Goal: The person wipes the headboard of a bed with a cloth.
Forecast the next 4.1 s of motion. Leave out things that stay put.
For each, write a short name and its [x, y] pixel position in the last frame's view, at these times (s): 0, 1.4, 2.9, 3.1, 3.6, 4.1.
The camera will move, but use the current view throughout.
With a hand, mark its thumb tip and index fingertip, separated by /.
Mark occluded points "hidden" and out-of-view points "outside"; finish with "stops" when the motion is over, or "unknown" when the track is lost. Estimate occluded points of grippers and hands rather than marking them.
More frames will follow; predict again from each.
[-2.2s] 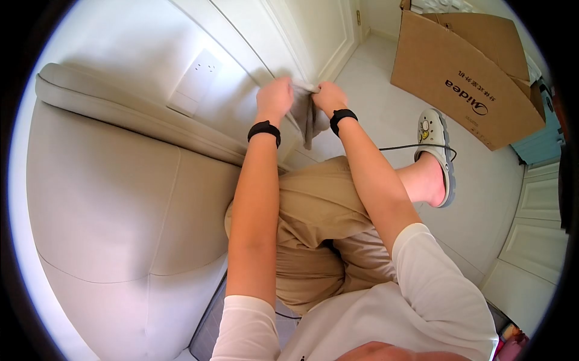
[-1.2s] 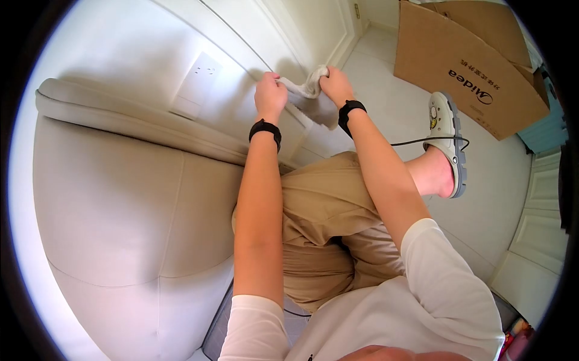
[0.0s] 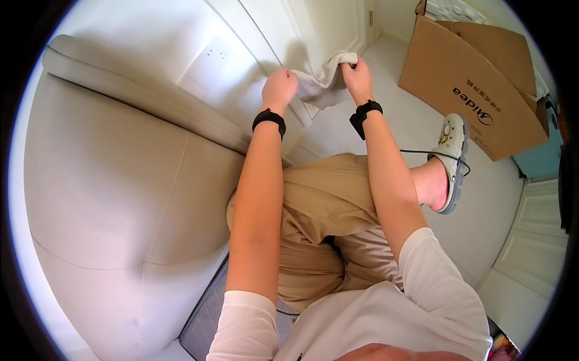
light gray cloth: [321, 86] [317, 102] [316, 104] [315, 100] [321, 102] [315, 98]
left hand: [292, 74]/[291, 76] [289, 70]/[288, 65] [312, 59]/[304, 54] [312, 58]/[301, 55] [312, 57]/[314, 61] [311, 58]/[310, 68]
right hand: [343, 59]/[347, 59] [324, 71]/[328, 79] [321, 56]/[321, 62] [317, 57]/[317, 63] [316, 64]/[313, 67] [309, 68]/[302, 73]

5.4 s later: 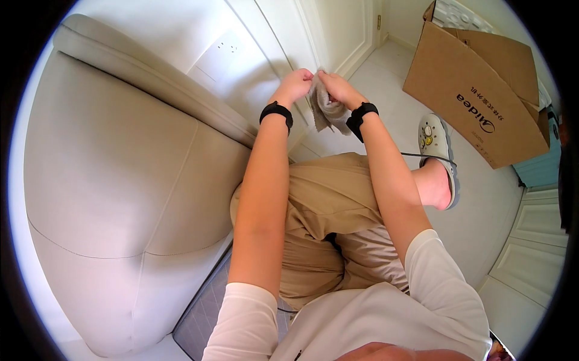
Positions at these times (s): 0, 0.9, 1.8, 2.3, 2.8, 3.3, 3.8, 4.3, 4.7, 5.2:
light gray cloth: [327, 106] [331, 103] [313, 92] [332, 93] [327, 83] [332, 83] [328, 82] [327, 90] [321, 97] [323, 96]
left hand: [311, 79]/[312, 80] [317, 80]/[318, 86] [288, 59]/[287, 63] [326, 58]/[328, 59] [324, 63]/[316, 43] [314, 69]/[318, 61] [314, 63]/[317, 63] [322, 76]/[321, 68] [317, 73]/[317, 70] [307, 57]/[313, 65]
right hand: [320, 71]/[319, 86] [321, 66]/[316, 74] [315, 66]/[306, 78] [332, 56]/[325, 72] [336, 49]/[321, 54] [329, 52]/[320, 59] [322, 61]/[315, 55] [323, 71]/[316, 57] [319, 75]/[317, 60] [330, 67]/[328, 58]

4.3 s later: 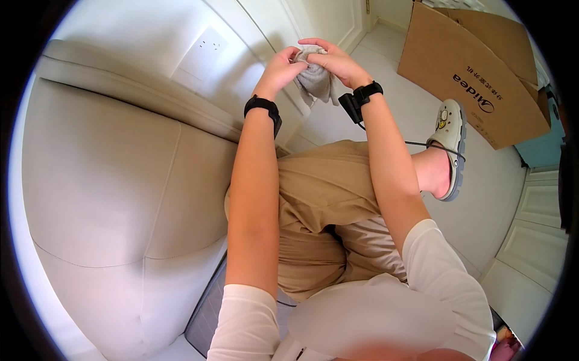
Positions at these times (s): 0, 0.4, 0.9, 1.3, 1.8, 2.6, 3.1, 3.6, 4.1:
light gray cloth: [314, 78] [309, 86] [311, 84] [309, 85] [301, 75] [312, 58] [305, 75] stops
left hand: [308, 63]/[306, 55] [303, 61]/[302, 58] [291, 46]/[299, 53] [299, 52]/[305, 57] [281, 46]/[282, 47] [315, 59]/[298, 33] [293, 53]/[290, 39] [296, 57]/[297, 37] [295, 57]/[296, 37]
right hand: [308, 58]/[300, 45] [305, 63]/[302, 47] [315, 54]/[313, 44] [313, 57]/[311, 47] [300, 67]/[305, 53] [313, 53]/[319, 43] [302, 56]/[308, 39] stops

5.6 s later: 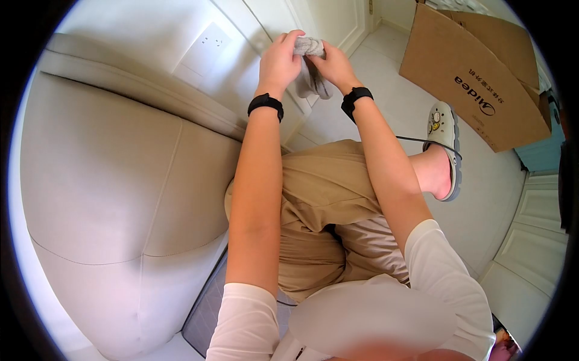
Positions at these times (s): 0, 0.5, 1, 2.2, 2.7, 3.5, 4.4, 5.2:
light gray cloth: [309, 69] [319, 63] [315, 69] [307, 86] [311, 76] [308, 76] stops
left hand: [296, 53]/[302, 36] [317, 68]/[298, 40] [302, 58]/[290, 36] [292, 61]/[299, 52] [302, 62]/[295, 50] [298, 48]/[296, 45] [294, 44]/[300, 43] [290, 47]/[297, 41]
right hand: [308, 55]/[312, 47] [322, 46]/[323, 34] [314, 49]/[314, 35] [305, 63]/[306, 52] [311, 57]/[307, 48] [307, 48]/[307, 38] [304, 47]/[302, 40] [301, 52]/[299, 48]

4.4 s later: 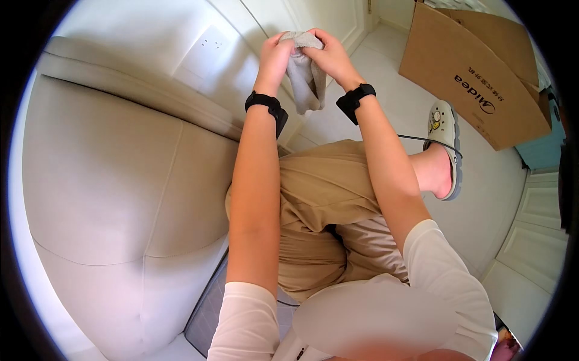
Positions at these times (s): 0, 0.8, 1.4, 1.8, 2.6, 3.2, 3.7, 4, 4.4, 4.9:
light gray cloth: [306, 72] [305, 74] [302, 67] [307, 70] [307, 70] [306, 68] [304, 69] [308, 54] [304, 50] [304, 62]
left hand: [292, 45]/[299, 44] [289, 47]/[295, 42] [288, 49]/[295, 34] [294, 47]/[300, 31] [290, 51]/[299, 53] [291, 36]/[300, 40] [289, 37]/[296, 41] [286, 41]/[287, 45] [285, 43]/[285, 43] [279, 34]/[287, 36]
right hand: [303, 48]/[300, 41] [300, 53]/[297, 48] [308, 37]/[303, 34] [310, 40]/[308, 47] [305, 40]/[306, 42] [309, 35]/[304, 39] [318, 77]/[311, 70] [340, 48]/[333, 42] [338, 44]/[331, 40] [324, 54]/[308, 59]

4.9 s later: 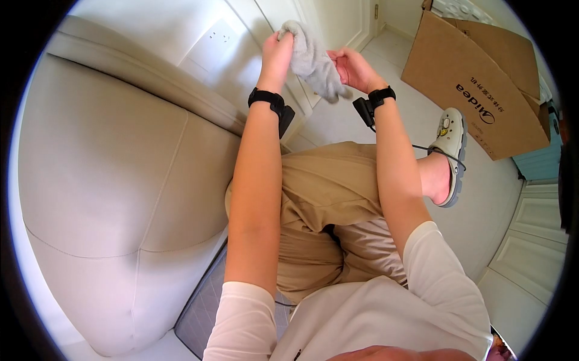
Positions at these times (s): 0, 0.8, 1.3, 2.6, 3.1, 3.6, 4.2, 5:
light gray cloth: [312, 61] [291, 53] [317, 52] [323, 51] [326, 50] [327, 48] [295, 35] [329, 43]
left hand: [290, 31]/[297, 34] [242, 25]/[254, 22] [268, 35]/[272, 35] [274, 30]/[278, 29] [260, 30]/[283, 27] [260, 24]/[289, 24] [269, 21]/[276, 4] [322, 44]/[330, 26]
right hand: [332, 54]/[316, 58] [326, 61]/[322, 73] [363, 33]/[352, 37] [372, 45]/[361, 43] [388, 54]/[383, 45] [389, 60]/[386, 53] [358, 49]/[352, 51] [347, 13]/[328, 13]

